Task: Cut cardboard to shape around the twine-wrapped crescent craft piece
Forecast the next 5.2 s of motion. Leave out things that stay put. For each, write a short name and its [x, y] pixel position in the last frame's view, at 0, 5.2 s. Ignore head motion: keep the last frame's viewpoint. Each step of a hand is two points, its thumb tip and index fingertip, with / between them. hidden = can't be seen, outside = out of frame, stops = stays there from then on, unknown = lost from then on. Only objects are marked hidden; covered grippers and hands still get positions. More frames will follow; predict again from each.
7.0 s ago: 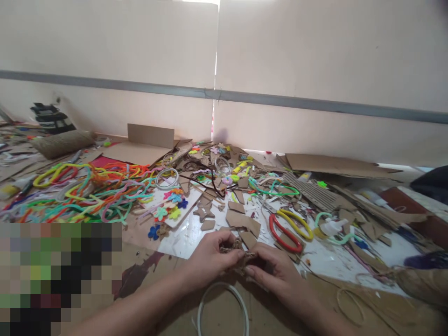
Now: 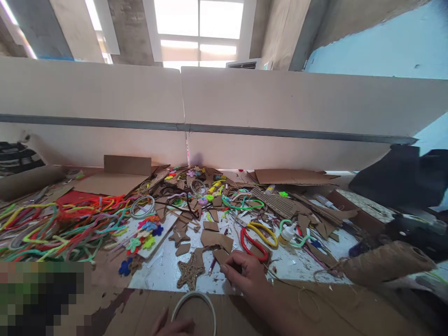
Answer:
right hand: [222, 267]/[226, 277] [286, 177]/[286, 178]

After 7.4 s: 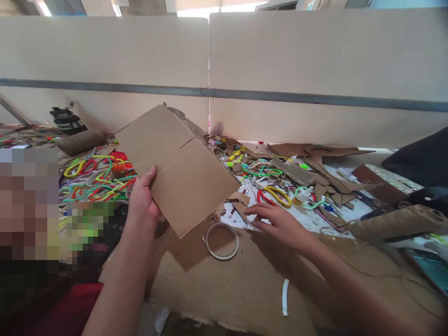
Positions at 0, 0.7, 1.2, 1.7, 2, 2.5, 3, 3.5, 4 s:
thin white tape roll: [222, 241] [238, 233] [328, 218] stops
large cardboard sheet with a torn edge: [175, 168] hidden hidden [170, 183] [169, 183] [170, 185] [191, 186] [248, 230] [239, 247]
small cardboard scraps: [239, 201] [239, 201] [239, 201] [228, 192] [231, 184] [233, 182] [235, 181] [238, 181] [241, 180]
right hand: [252, 220]/[243, 216] [241, 249]/[234, 209] [324, 220]/[330, 206] [230, 207]/[222, 199] [233, 193]/[227, 185] [231, 195]/[226, 191] [241, 189]/[233, 190] [283, 204]/[271, 198] [270, 209]/[258, 207]

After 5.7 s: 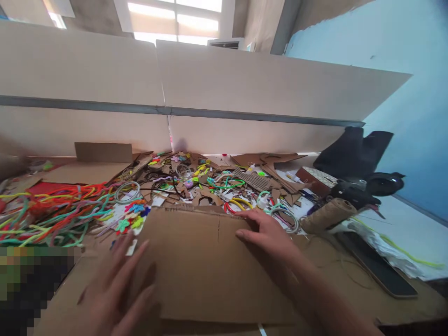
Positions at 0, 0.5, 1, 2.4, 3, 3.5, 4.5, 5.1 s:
large cardboard sheet with a torn edge: [214, 266] [203, 250] [206, 274] [214, 276] [213, 286] [225, 297] [225, 273] [229, 257]
right hand: [238, 232]/[235, 215] [244, 236]/[243, 234] [241, 272]/[244, 274] [233, 232]/[226, 215] [236, 244]/[229, 218] [244, 242]/[239, 221] [248, 241]/[242, 211] [236, 235]/[228, 216]

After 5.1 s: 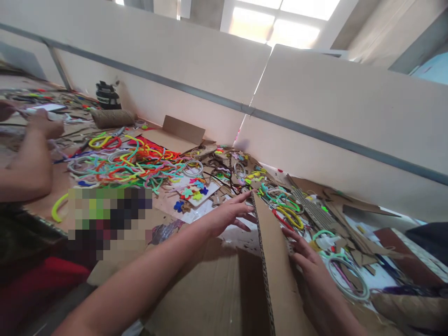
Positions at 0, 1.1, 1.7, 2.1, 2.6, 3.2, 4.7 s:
large cardboard sheet with a torn edge: [280, 271] [271, 263] [278, 262] [282, 260] [253, 285] [223, 271] [232, 268]
scissors with red and yellow handles: [288, 217] [288, 217] [288, 217] [288, 217] [288, 217] [288, 217] [301, 226]
left hand: [254, 212]/[258, 191] [246, 213]/[257, 200] [263, 199]/[262, 176] [291, 179]/[289, 160] [323, 205]/[314, 208] [276, 231]/[265, 237] [292, 195]/[275, 206]
right hand: [288, 254]/[281, 230] [286, 240]/[279, 220] [275, 235]/[268, 213] [275, 214]/[268, 201] [276, 242]/[260, 229] [361, 286]/[348, 270] [297, 225]/[292, 220]

